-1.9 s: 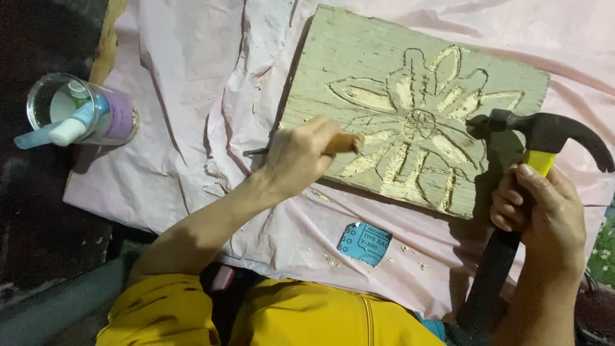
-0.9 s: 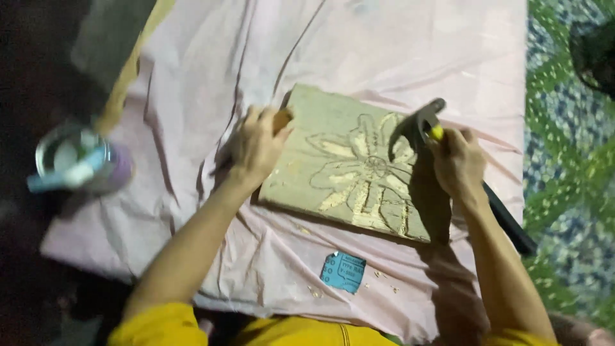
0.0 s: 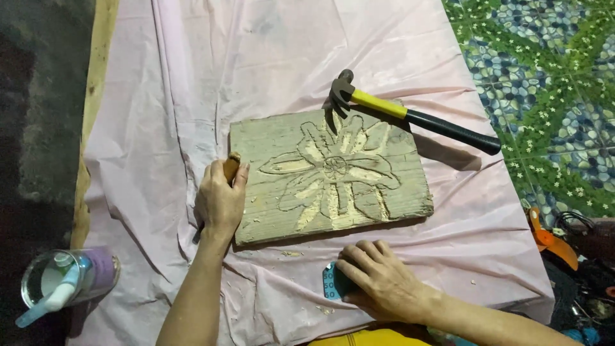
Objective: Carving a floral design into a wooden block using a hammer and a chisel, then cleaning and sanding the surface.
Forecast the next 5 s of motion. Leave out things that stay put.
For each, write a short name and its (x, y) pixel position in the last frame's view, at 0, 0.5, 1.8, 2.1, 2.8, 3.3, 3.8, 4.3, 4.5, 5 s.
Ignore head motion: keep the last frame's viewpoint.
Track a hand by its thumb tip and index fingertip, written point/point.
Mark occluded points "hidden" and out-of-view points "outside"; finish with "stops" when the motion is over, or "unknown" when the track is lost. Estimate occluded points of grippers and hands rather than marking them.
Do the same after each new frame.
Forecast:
chisel with wooden handle: (221, 187) (229, 199) (222, 201) (224, 201) (204, 192) (175, 195) stops
small blue-backed piece of sandpaper: (340, 282) (329, 290) (321, 210) (326, 181) (319, 199) (309, 198) (319, 190) (312, 212) (300, 220) (305, 205)
left hand: (245, 167)/(229, 167) (269, 185)/(260, 170) (275, 190)/(257, 177) (275, 190)/(261, 176) (243, 171)/(242, 165) (293, 204)/(297, 198) (288, 196)/(279, 184) (279, 191)/(268, 180) stops
right hand: (345, 298)/(335, 262) (335, 298)/(315, 273) (310, 208)/(314, 197) (318, 184)/(320, 169) (310, 193)/(310, 175) (311, 185)/(310, 187) (317, 197)/(311, 195) (302, 216)/(298, 215) (285, 229)/(282, 230) (297, 214)/(292, 211)

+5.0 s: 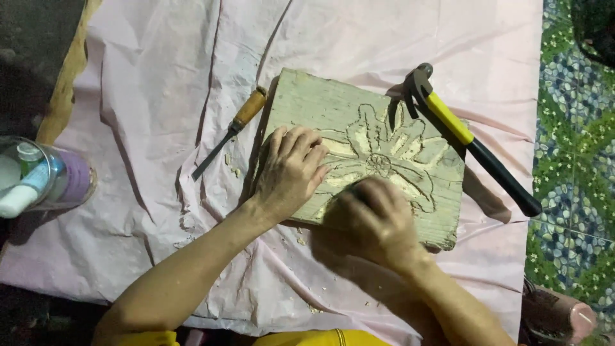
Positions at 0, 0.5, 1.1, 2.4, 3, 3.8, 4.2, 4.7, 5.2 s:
small blue-backed piece of sandpaper: (351, 195) (368, 183) (362, 181) (358, 175) (350, 188) (338, 187) (352, 176) (365, 175) (344, 177)
left hand: (328, 167)/(324, 152) (336, 162)/(330, 148) (337, 156)/(335, 141) (332, 149)/(327, 135) (332, 145)/(330, 130) stops
right hand: (346, 204)/(342, 198) (366, 189)/(365, 182) (359, 189)/(361, 175) (366, 182)/(356, 176) (344, 197)/(340, 190) (341, 192)/(329, 190) (348, 187)/(344, 182) (362, 180)/(355, 181) (341, 190)/(336, 190)

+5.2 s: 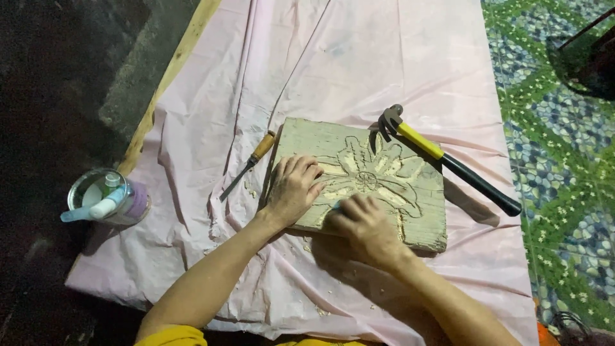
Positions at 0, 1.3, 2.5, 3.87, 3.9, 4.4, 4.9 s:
small blue-backed piece of sandpaper: (338, 208) (329, 217) (352, 206) (331, 216) (330, 217) (343, 205) (336, 217)
left hand: (325, 184)/(321, 172) (325, 184)/(321, 173) (312, 176)/(304, 159) stops
right hand: (337, 218)/(333, 219) (326, 228)/(326, 225) (350, 214)/(342, 207) (331, 230)/(326, 221) (324, 236)/(322, 224) (350, 217)/(339, 210) (342, 221)/(333, 219)

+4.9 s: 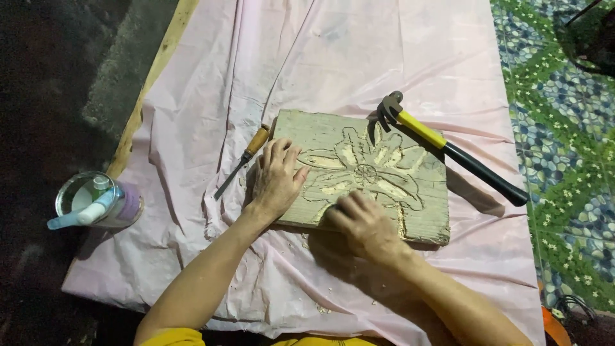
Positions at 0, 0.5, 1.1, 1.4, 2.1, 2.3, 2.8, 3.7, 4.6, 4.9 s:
small blue-backed piece of sandpaper: (334, 210) (346, 201) (339, 203) (342, 199) (327, 216) (323, 220) (328, 214) (328, 214) (348, 208) (348, 205)
right hand: (340, 214)/(331, 212) (348, 205)/(342, 205) (335, 211)/(335, 206) (345, 206)/(340, 202) (328, 237)/(331, 220) (325, 243)/(325, 224) (328, 225)/(328, 217) (327, 224)/(319, 220) (348, 212)/(341, 211) (347, 210)/(343, 210)

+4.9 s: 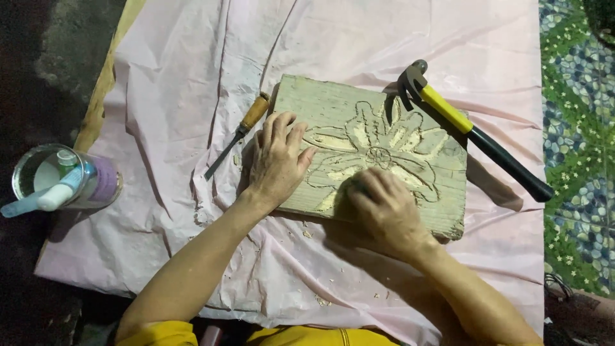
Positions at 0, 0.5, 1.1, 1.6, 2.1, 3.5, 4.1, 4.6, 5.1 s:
small blue-backed piece of sandpaper: (357, 188) (376, 180) (362, 202) (410, 191) (415, 191) (373, 199) (371, 177) (337, 199) (351, 192)
left hand: (316, 149)/(305, 128) (315, 149)/(304, 129) (315, 154)/(307, 132) (323, 248)/(335, 223) (351, 261)/(355, 240) (335, 176)/(336, 165) stops
right hand: (355, 194)/(351, 193) (377, 184)/(364, 179) (359, 205)/(359, 206) (413, 200)/(400, 185) (417, 202)/(407, 189) (376, 207)/(369, 203) (365, 192)/(364, 186) (328, 228)/(333, 217) (348, 210)/(356, 201)

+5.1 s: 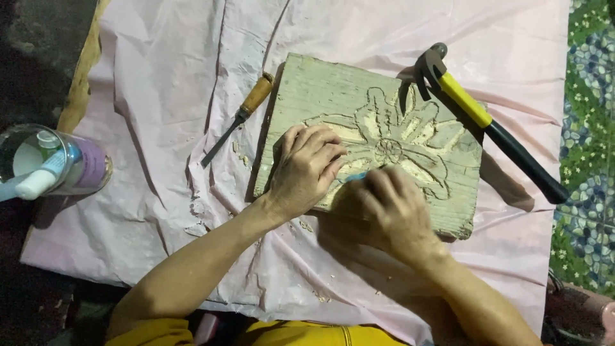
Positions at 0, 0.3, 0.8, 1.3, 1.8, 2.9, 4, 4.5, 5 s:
small blue-backed piece of sandpaper: (358, 179) (369, 175) (352, 186) (389, 174) (464, 146) (376, 173) (357, 182) (353, 199) (441, 171)
left hand: (344, 161)/(346, 152) (345, 161)/(345, 153) (345, 161)/(347, 152) (339, 165)/(343, 157) (356, 186)/(350, 165) (313, 198)/(339, 171) (294, 185)/(340, 165) (298, 187)/(342, 166) (351, 177)/(356, 165)
right hand: (354, 198)/(363, 190) (365, 192)/(366, 188) (334, 224)/(347, 204) (394, 180)/(394, 178) (452, 145)/(449, 132) (384, 177)/(376, 178) (345, 219)/(343, 188) (352, 223)/(348, 209) (455, 180)/(445, 173)

